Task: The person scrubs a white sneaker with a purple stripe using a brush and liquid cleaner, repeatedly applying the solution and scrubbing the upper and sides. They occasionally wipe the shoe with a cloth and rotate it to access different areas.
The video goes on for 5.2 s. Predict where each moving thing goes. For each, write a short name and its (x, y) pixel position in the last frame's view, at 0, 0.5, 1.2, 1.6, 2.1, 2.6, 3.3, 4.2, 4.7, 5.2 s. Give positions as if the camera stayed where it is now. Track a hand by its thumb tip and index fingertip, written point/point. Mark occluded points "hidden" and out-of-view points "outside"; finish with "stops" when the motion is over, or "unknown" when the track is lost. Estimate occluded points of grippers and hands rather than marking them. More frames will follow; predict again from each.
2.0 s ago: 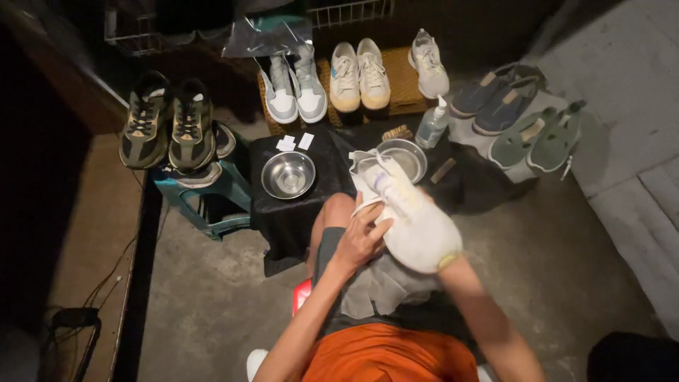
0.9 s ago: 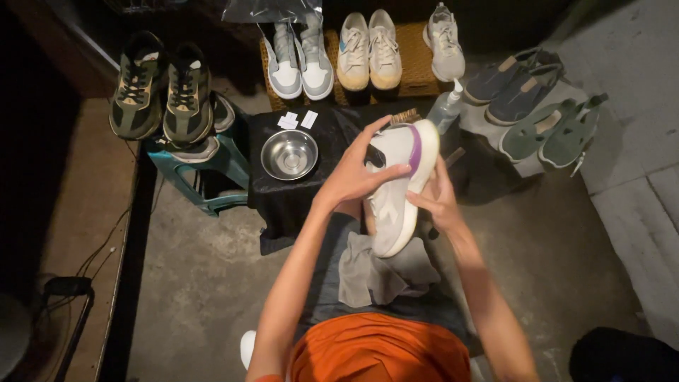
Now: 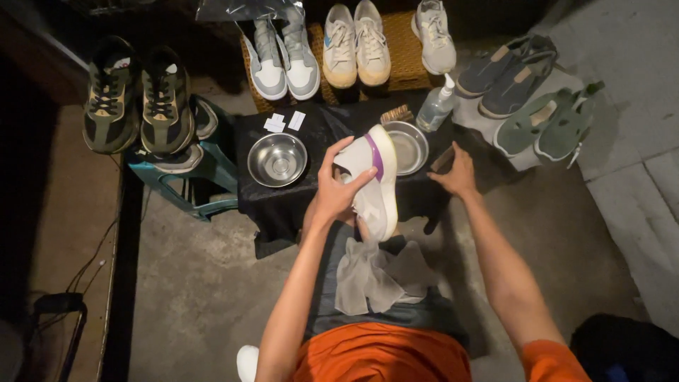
white sneaker with purple stripe: (372, 183) (382, 191) (376, 190) (380, 192) (384, 191) (383, 195) (387, 194) (391, 195) stops
dark scrubbing brush: (442, 160) (412, 140) (404, 134) (414, 138) (426, 140) (417, 225) (413, 226) (419, 227) (433, 190) (432, 217)
left hand: (376, 171)/(351, 136) (384, 188)/(365, 153) (374, 187)/(369, 132) (380, 185)/(381, 134) (395, 185)/(393, 131) (397, 177)/(397, 131) (405, 178)/(410, 132) (401, 178)/(409, 130) (405, 182)/(410, 127) (404, 183)/(410, 130)
right hand: (427, 176)/(455, 141) (398, 161)/(416, 116) (391, 145)/(415, 117) (395, 143)/(424, 120) (409, 137)/(433, 123) (407, 237)/(409, 195) (413, 231)/(396, 207) (413, 235)/(395, 200) (420, 194)/(429, 143) (427, 223)/(404, 186)

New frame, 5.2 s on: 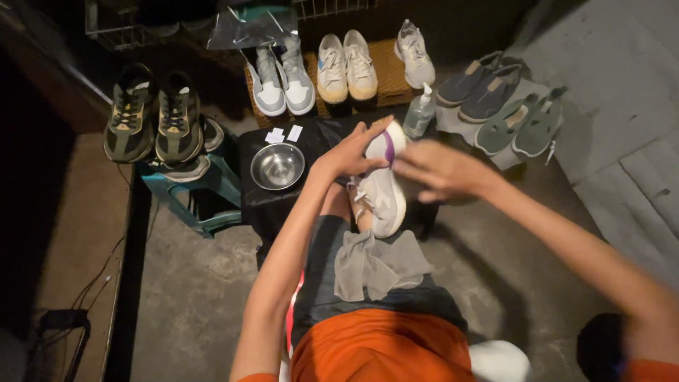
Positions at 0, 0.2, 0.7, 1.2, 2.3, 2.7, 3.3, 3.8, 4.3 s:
dark scrubbing brush: (411, 177) (405, 181) (411, 160) (407, 197) (414, 172) (412, 202) (405, 240) (402, 240) (409, 202)
left hand: (391, 167)/(392, 121) (388, 165)/(392, 118) (390, 167)/(391, 123) (389, 166)/(390, 119) (386, 164)/(392, 119) (396, 163)/(400, 119) (384, 162)/(387, 114) (371, 155)/(370, 114) (381, 159)/(385, 114)
right hand: (413, 198)/(390, 167) (408, 204)/(393, 167) (413, 183)/(402, 144) (406, 218)/(390, 186) (418, 189)/(402, 158) (412, 226)/(397, 193) (409, 261)/(391, 231) (397, 262)/(391, 225) (405, 223)/(408, 180)

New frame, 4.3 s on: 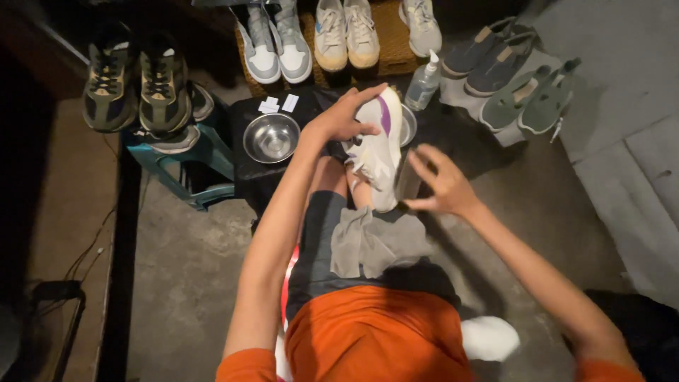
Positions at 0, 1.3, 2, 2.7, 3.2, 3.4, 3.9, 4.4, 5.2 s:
white sneaker with purple stripe: (379, 150) (390, 158) (394, 166) (388, 158) (383, 155) (378, 154) (383, 151) (378, 151) (373, 150)
dark scrubbing brush: (408, 179) (420, 154) (425, 162) (428, 136) (409, 175) (405, 186) (411, 150) (406, 172) (406, 200)
left hand: (380, 133)/(386, 84) (392, 149)/(407, 98) (398, 159)/(419, 107) (387, 149)/(402, 97) (383, 143)/(393, 96) (382, 141)/(389, 90) (394, 134)/(383, 83) (386, 130)/(373, 91) (376, 126)/(363, 92)
right hand: (403, 201)/(408, 156) (420, 181)/(412, 138) (434, 196)/(405, 149) (419, 162)/(426, 109) (411, 204)/(394, 160) (400, 213)/(395, 165) (398, 176)/(410, 124) (407, 192)/(394, 155) (397, 224)/(401, 179)

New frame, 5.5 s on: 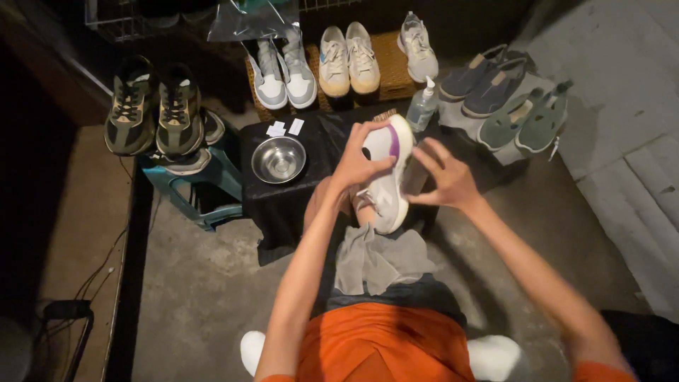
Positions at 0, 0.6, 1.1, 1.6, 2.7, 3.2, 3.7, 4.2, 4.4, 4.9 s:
white sneaker with purple stripe: (387, 175) (391, 182) (398, 187) (394, 185) (399, 174) (393, 175) (394, 177) (387, 163) (386, 161) (382, 158)
dark scrubbing brush: (415, 173) (418, 167) (424, 118) (420, 112) (418, 125) (416, 142) (417, 157) (414, 177) (414, 164) (417, 151)
left hand: (395, 163)/(386, 121) (400, 171)/(396, 129) (406, 182)/(404, 139) (403, 183)/(397, 137) (412, 193)/(405, 135) (415, 193)/(404, 135) (414, 196)/(405, 142) (405, 172)/(397, 115) (402, 166)/(394, 109) (389, 160)/(381, 108)
right hand: (405, 196)/(411, 151) (410, 197)/(405, 145) (413, 150)/(415, 99) (410, 137)/(408, 98) (415, 156)/(406, 108) (419, 173)/(396, 115) (418, 189)/(394, 133) (417, 201)/(389, 167) (421, 190)/(399, 149) (416, 177)/(407, 136)

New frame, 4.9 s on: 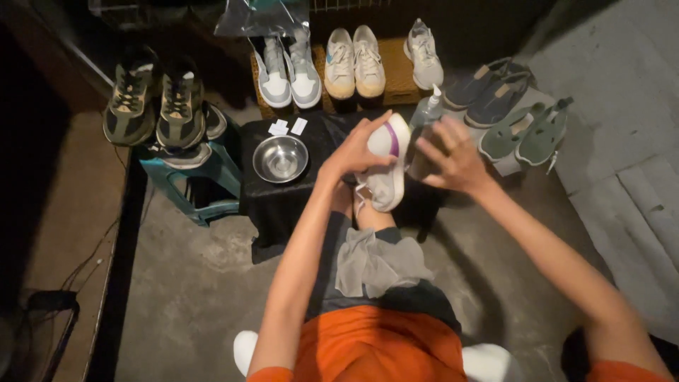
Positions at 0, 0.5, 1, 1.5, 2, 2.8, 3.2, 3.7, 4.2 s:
white sneaker with purple stripe: (387, 161) (384, 157) (376, 154) (374, 154) (382, 159) (386, 176) (394, 175) (396, 178) (406, 180)
dark scrubbing brush: (424, 157) (408, 177) (402, 196) (400, 199) (402, 179) (415, 169) (425, 157) (429, 148) (426, 129)
left hand: (394, 164)/(389, 111) (396, 153)/(384, 104) (386, 147)/(373, 103) (381, 142)/(367, 100) (392, 156)/(383, 105) (403, 185)/(402, 130) (408, 193)/(411, 140) (407, 199)/(410, 141) (413, 201)/(414, 144)
right hand: (421, 183)/(415, 142) (407, 203)/(391, 166) (403, 217)/(387, 187) (395, 218)/(395, 186) (404, 203)/(388, 169) (404, 192)/(400, 126) (408, 192)/(404, 127) (418, 179)/(412, 124) (420, 167)/(412, 114)

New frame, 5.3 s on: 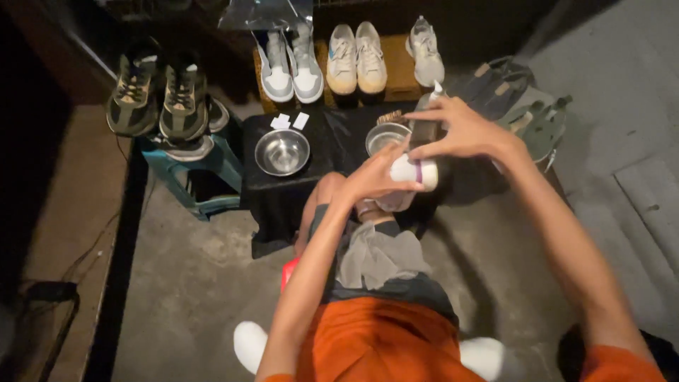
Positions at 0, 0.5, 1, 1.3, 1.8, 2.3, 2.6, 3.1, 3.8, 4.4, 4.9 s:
white sneaker with purple stripe: (407, 178) (394, 170) (383, 161) (380, 160) (380, 157) (385, 163) (392, 180) (406, 195) (407, 201) (405, 191) (392, 179)
dark scrubbing brush: (424, 132) (423, 141) (411, 181) (406, 183) (402, 184) (417, 159) (420, 157) (429, 164) (425, 164) (428, 152) (429, 161)
left hand: (419, 194)/(410, 136) (411, 179)/(404, 130) (391, 164)/(379, 121) (389, 160)/(374, 117) (389, 157)/(374, 115) (397, 172)/(384, 120) (410, 197)/(407, 145) (420, 216)/(412, 156) (418, 220)/(405, 161) (416, 210)/(403, 152) (410, 194)/(405, 139)
right hand: (414, 163)/(408, 119) (408, 175)/(404, 114) (414, 201)/(396, 182) (401, 203)/(394, 177) (404, 199)/(384, 189) (397, 190)/(409, 130) (401, 188)/(402, 126) (419, 198)/(412, 148) (417, 194)/(401, 153) (419, 177)/(411, 136) (410, 196)/(416, 128)

